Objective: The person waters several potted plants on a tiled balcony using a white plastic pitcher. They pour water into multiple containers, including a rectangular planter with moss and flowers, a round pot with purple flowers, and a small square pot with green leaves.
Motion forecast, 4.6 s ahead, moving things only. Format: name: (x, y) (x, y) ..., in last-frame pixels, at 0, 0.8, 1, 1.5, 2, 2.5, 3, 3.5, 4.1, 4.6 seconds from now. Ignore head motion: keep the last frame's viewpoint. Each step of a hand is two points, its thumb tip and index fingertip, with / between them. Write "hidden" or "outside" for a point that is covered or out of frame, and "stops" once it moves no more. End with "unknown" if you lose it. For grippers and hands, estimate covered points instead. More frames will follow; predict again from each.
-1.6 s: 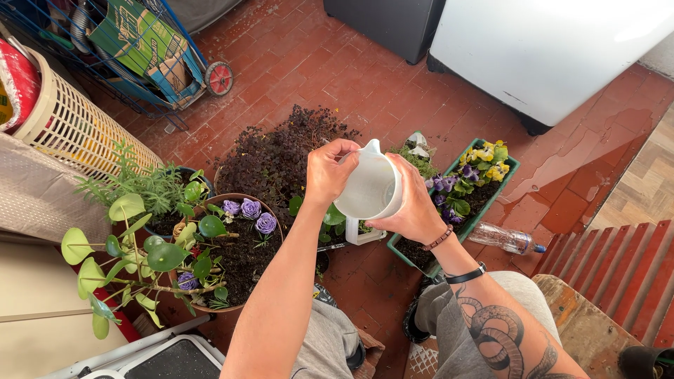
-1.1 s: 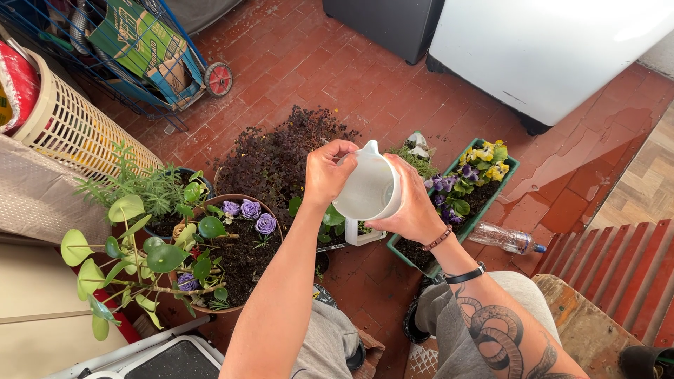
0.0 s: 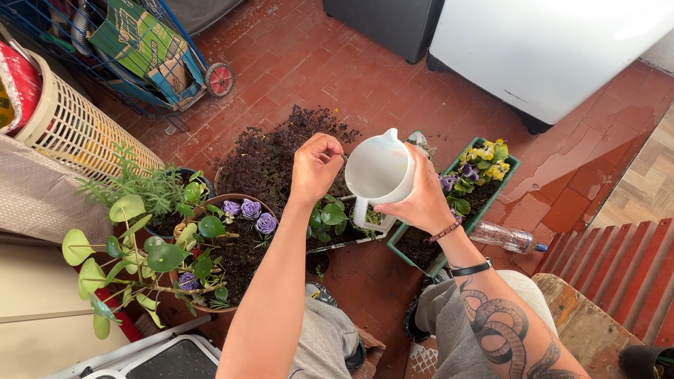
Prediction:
white plastic pitcher: (382, 175) (395, 170) (399, 168) (375, 179) (382, 208) (390, 196) (393, 192) (378, 188) (346, 186) (323, 188)
left hand: (337, 158)/(341, 156) (361, 183)/(367, 181) (369, 176)/(372, 172) (338, 163)/(341, 173) (351, 175)/(355, 182) (343, 145)/(352, 152) (347, 143)/(353, 172) (334, 133)/(341, 162) (301, 138)/(310, 164) (283, 143)/(290, 169)
right hand: (374, 213)/(407, 146) (375, 203)/(411, 140) (375, 197)/(416, 139) (373, 207)/(400, 148) (373, 236)/(383, 159) (389, 207)/(408, 139) (403, 190)/(414, 137) (410, 169)/(408, 137) (377, 163)/(376, 149) (359, 165)/(360, 155)

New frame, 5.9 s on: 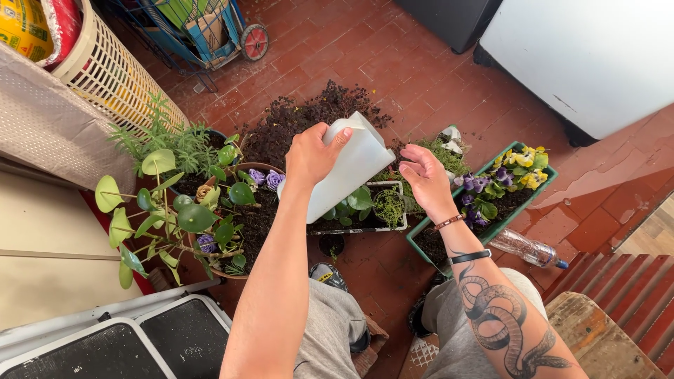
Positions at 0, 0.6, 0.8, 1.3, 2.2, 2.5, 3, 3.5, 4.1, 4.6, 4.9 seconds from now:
white plastic pitcher: (339, 168) (319, 176) (322, 179) (313, 187) (309, 194) (309, 193) (305, 185) (302, 179) (302, 173) (308, 170) (315, 167)
left hand: (347, 126)/(329, 151) (343, 133)/(327, 161) (352, 135)/(331, 163) (351, 141)/(327, 169) (355, 147)/(327, 174) (355, 148)/(327, 174) (350, 142)/(322, 168) (345, 137)/(317, 163) (340, 133)/(314, 162) (348, 131)/(321, 157) (354, 132)/(329, 156)
right hand: (403, 167)/(408, 146) (412, 175)/(409, 159) (413, 178)/(411, 162) (419, 182)/(416, 167) (416, 191)/(412, 175) (417, 190)/(413, 176) (420, 188)/(416, 173) (425, 184)/(420, 169) (426, 184)/(421, 168) stops

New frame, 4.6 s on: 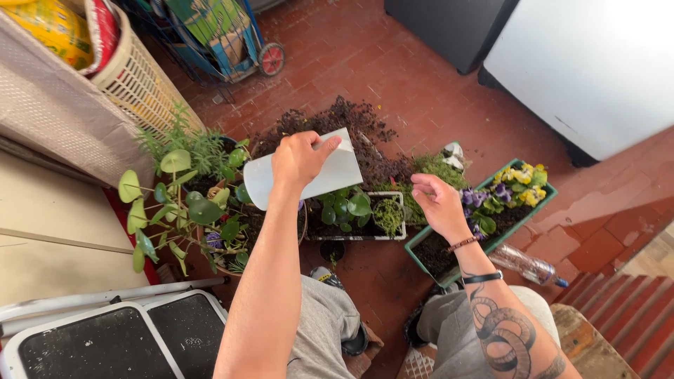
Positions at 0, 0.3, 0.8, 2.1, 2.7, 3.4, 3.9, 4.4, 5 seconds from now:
white plastic pitcher: (303, 169) (310, 167) (308, 165) (326, 148) (328, 149) (339, 153) (346, 153) (351, 152) (354, 153)
left hand: (340, 137)/(315, 159) (346, 138)/(323, 158) (340, 135)/(318, 158) (359, 123)/(339, 145) (361, 124)/(340, 145) (376, 128)/(353, 149) (384, 129)/(359, 150) (390, 129)/(365, 149) (394, 130)/(369, 150)
right hand: (416, 190)/(412, 176) (417, 187)/(413, 172) (411, 185)/(410, 171) (398, 159)/(397, 145) (408, 160)/(407, 147) (422, 160)/(422, 146) (428, 161)/(427, 148) stops

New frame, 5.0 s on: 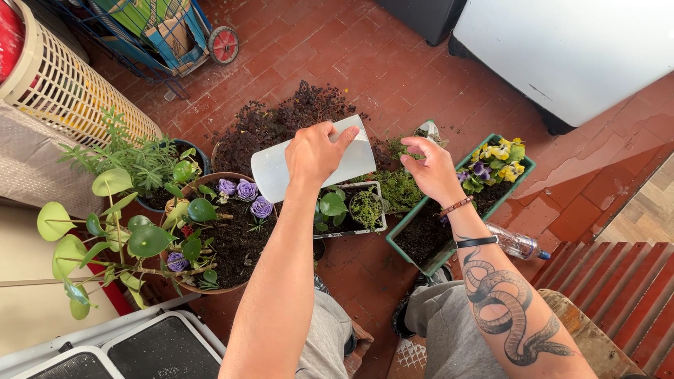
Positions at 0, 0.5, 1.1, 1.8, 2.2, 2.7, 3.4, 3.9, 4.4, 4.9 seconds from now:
white plastic pitcher: (314, 159) (317, 159) (323, 158) (330, 157) (334, 159) (353, 159) (384, 160) (405, 161) (419, 161) (428, 164)
left hand: (356, 128)/(330, 153) (360, 128)/(334, 152) (364, 128)/(339, 152) (373, 128)/(347, 152) (379, 130)/(353, 153) (402, 133)/(373, 154) (435, 138)/(403, 156) (457, 142)/(426, 159) (476, 145)/(443, 159) (486, 145)/(452, 161)
right hand: (403, 157)/(402, 142) (404, 157)/(404, 142) (407, 157)/(406, 142) (412, 156)/(412, 141) (412, 156)/(412, 141) (424, 158)/(422, 143) (447, 152)/(444, 137) (452, 154)/(452, 137) (466, 156)/(466, 140) (477, 156)/(474, 147)

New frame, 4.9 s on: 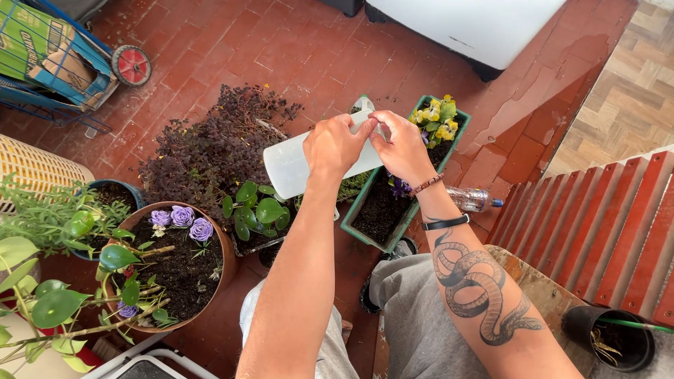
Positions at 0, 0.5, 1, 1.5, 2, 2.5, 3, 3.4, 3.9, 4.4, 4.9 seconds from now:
white plastic pitcher: (325, 155) (333, 153) (338, 151) (339, 148) (337, 145) (330, 144) (322, 145) (315, 145) (311, 143) (307, 142) (304, 143)
left hand: (374, 122)/(350, 145) (384, 120)/(363, 142) (388, 117)/(369, 139) (389, 112)/(369, 137) (381, 106)/(362, 134) (368, 104)/(351, 133) (360, 104)/(344, 133) (352, 103)/(337, 132) (345, 100)/(332, 128) (339, 100)/(326, 128) (336, 100)/(324, 127)
right hand: (374, 134)/(369, 125) (382, 132)/(378, 119) (388, 129)/(384, 111) (383, 130)/(384, 108) (377, 130)/(384, 107) (370, 129)/(380, 103) (367, 128)/(377, 103) (363, 130)/(372, 107) (362, 130)/(369, 109) (360, 129)/(367, 108) (361, 129)/(364, 108)

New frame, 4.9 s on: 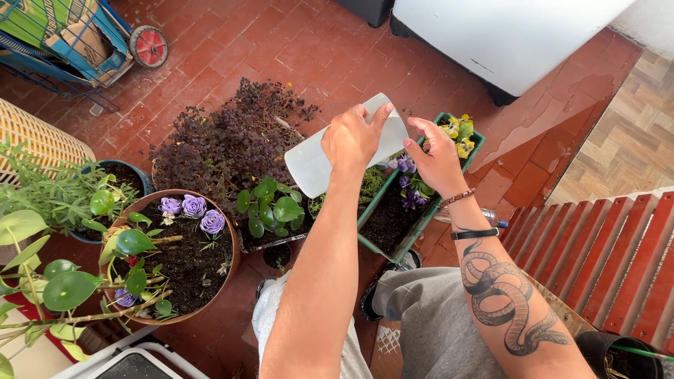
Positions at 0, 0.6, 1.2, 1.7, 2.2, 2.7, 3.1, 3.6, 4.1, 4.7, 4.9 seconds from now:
white plastic pitcher: (347, 145) (340, 146) (335, 148) (330, 147) (323, 148) (320, 148) (316, 149) (312, 150) (308, 150) (301, 152) (298, 152)
left hand: (388, 107)/(367, 132) (381, 106)/(361, 133) (375, 107)/(354, 135) (369, 105)/(349, 135) (362, 105)/(342, 135) (358, 103)/(338, 135) (352, 105)/(334, 135) (348, 104)/(330, 136) (343, 105)/(324, 136) (335, 105)/(316, 136) (332, 105)/(313, 137)
right hand: (404, 138)/(408, 117) (402, 137)/(406, 117) (401, 139)/(406, 118) (399, 140)/(404, 120) (397, 140)/(400, 120) (393, 140)/(397, 120) (390, 142)/(394, 121) (386, 142)/(390, 122) (384, 141)/(388, 121) (379, 142)/(384, 122) (378, 142)/(383, 122)

